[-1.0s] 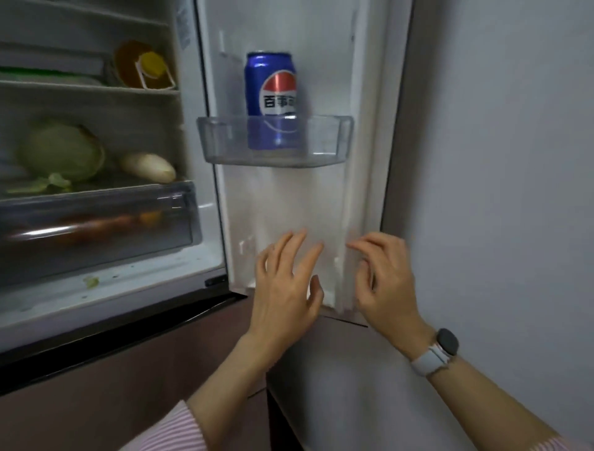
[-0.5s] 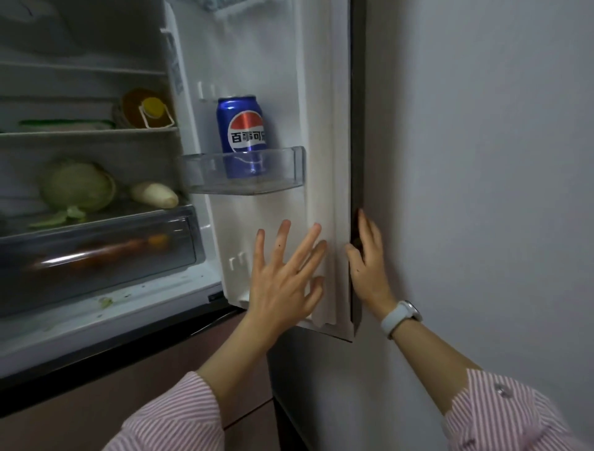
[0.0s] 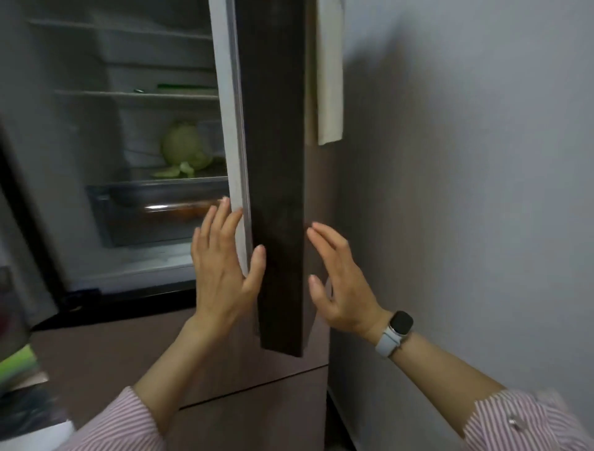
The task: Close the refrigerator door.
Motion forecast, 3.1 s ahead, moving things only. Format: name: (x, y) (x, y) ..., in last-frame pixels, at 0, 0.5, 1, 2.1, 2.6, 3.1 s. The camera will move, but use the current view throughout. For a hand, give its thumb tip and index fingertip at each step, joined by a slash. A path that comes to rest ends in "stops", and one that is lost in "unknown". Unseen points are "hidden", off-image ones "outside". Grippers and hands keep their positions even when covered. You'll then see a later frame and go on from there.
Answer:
pinkish refrigerator door with one wide paper sheet: (278, 177) (260, 138) stops
pinkish refrigerator door with torn papers: (17, 270) (17, 270) (17, 270) outside outside (33, 133)
left hand: (260, 243)/(239, 206) (202, 245)/(201, 205) (116, 278)/(109, 250) outside (81, 302)/(45, 249) (147, 274)/(112, 198)
right hand: (306, 270)/(305, 227) (246, 246)/(227, 213) (197, 276)/(184, 260) (91, 312)/(85, 287) (114, 273)/(86, 233) (172, 258)/(155, 191)

